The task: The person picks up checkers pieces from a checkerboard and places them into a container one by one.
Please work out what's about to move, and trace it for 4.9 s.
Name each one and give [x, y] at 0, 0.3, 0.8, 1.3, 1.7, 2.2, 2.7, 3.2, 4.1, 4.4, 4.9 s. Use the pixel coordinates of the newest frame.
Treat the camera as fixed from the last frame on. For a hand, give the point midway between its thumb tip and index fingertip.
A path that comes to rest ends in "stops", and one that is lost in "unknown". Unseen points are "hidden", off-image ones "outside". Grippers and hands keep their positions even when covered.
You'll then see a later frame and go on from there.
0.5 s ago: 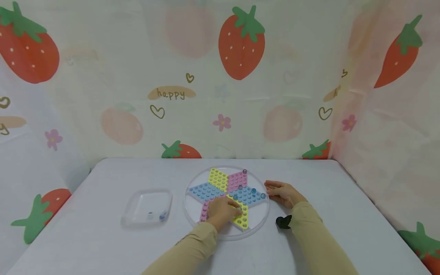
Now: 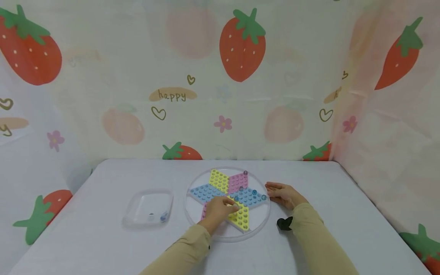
clear glass marble: [236, 205] [234, 202] [224, 202] [212, 199] [197, 195] [182, 192] [167, 190] [157, 192] [159, 196] hidden hidden
left hand: [233, 202] [231, 199] [221, 198] [210, 194] [196, 191] [183, 188] [168, 186] [159, 187] [161, 192] [163, 193] [161, 190]

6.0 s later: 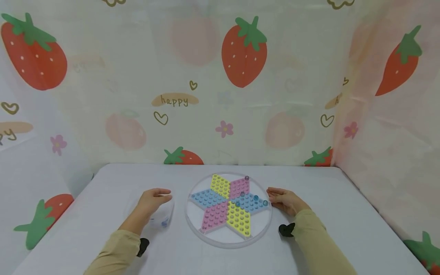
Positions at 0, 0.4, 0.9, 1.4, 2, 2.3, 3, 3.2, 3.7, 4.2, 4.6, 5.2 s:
left hand: [171, 190] [180, 190] [188, 189] [201, 188] [219, 193] [225, 194] [233, 193] [234, 193] [235, 196] [235, 199] stops

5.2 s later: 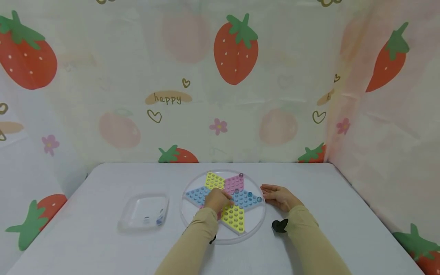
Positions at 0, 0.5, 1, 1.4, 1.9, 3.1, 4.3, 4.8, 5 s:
blue glass marble: [232, 200] [227, 190] [212, 181] [200, 179] [182, 179] [161, 193] [163, 206] stops
left hand: [229, 197] [223, 186] [209, 179] [198, 176] [182, 176] [161, 190] [159, 183] [175, 171] [185, 169]

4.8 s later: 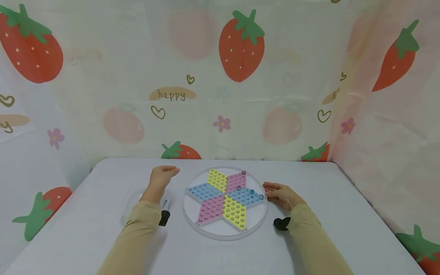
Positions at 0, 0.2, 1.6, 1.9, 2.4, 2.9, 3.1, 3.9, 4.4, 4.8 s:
left hand: [178, 167] [188, 166] [228, 174] [232, 179] [233, 182] [236, 184] [237, 185] [237, 185] [236, 182] [234, 179]

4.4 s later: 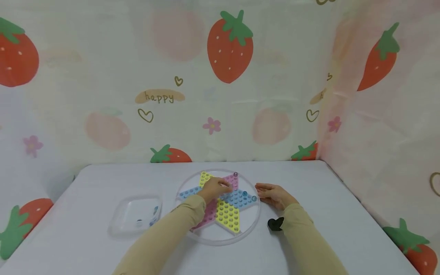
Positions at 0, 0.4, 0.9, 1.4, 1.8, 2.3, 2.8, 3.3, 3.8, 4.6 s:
clear glass marble: [230, 187] [229, 184] [224, 181] [220, 179] [212, 176] [199, 175] [185, 176] [169, 181] [156, 186] [145, 195]
left hand: [228, 184] [226, 181] [222, 178] [218, 176] [211, 174] [198, 172] [184, 174] [170, 178] [156, 184] [147, 191]

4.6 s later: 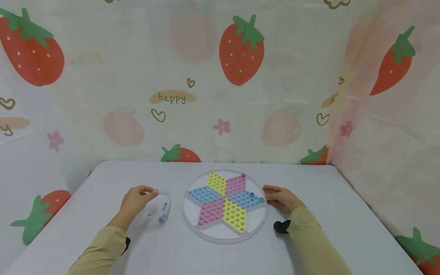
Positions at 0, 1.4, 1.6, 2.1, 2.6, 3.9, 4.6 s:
clear glass marble: [155, 191] [154, 202] [160, 208] stops
left hand: [158, 188] [154, 193] [154, 190] [160, 178] [173, 168] [203, 165] [214, 170]

